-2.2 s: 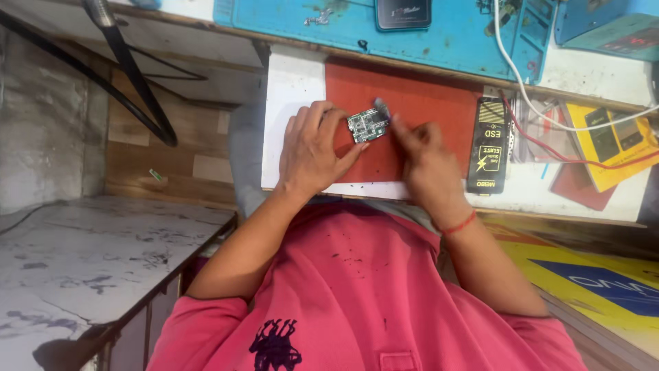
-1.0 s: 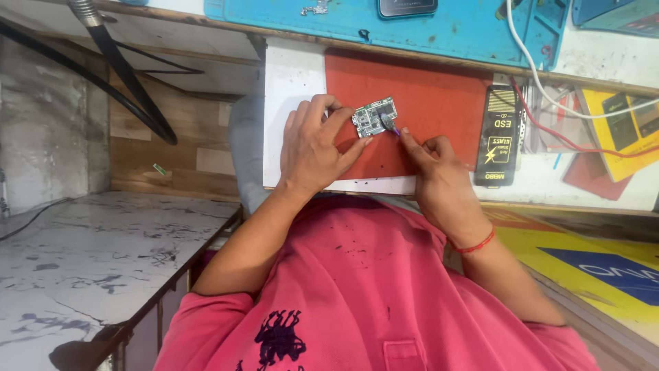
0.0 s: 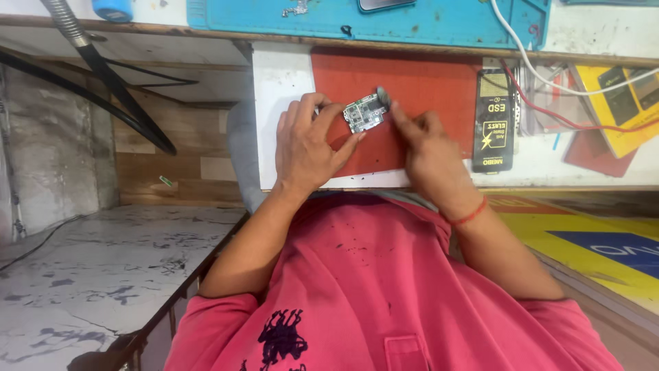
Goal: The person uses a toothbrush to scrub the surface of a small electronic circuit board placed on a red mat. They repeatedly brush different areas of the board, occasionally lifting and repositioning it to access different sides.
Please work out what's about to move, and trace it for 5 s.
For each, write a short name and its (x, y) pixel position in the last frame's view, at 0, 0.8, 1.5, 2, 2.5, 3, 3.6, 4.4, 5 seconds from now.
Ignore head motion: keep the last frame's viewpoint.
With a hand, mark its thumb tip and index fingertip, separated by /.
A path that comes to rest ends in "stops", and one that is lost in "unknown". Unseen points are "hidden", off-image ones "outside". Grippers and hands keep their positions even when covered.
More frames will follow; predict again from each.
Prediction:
purple toothbrush: (390, 105) (368, 127) (367, 130) (373, 128) (378, 119) (388, 97) (387, 117) (375, 125) (387, 98)
right hand: (420, 148)/(398, 113) (411, 144)/(380, 118) (403, 147)/(373, 118) (410, 154)/(379, 122) (407, 151)/(379, 122) (415, 140)/(392, 108) (420, 147)/(398, 111) (402, 155)/(379, 122) (413, 141)/(390, 107)

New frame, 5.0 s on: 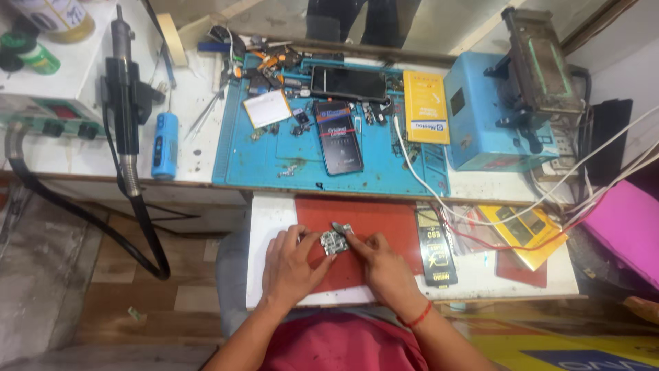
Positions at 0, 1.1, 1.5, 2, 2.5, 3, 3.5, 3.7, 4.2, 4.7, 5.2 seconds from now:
purple toothbrush: (344, 232) (334, 256) (353, 243) (349, 241) (335, 250) (335, 253) (340, 250) (352, 238) (355, 234) (350, 239) (349, 243)

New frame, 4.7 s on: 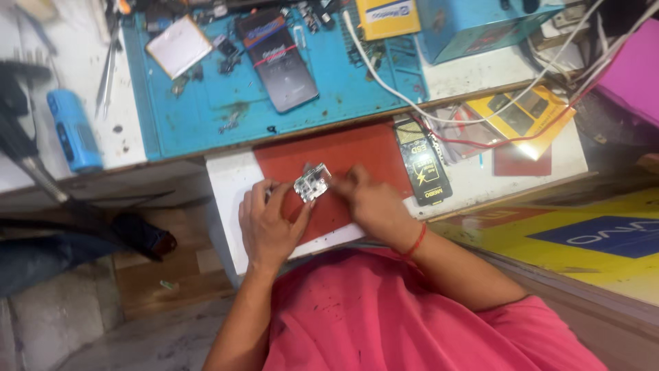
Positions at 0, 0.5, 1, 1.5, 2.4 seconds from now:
purple toothbrush: (324, 178) (324, 182) (325, 171) (311, 180) (322, 170)

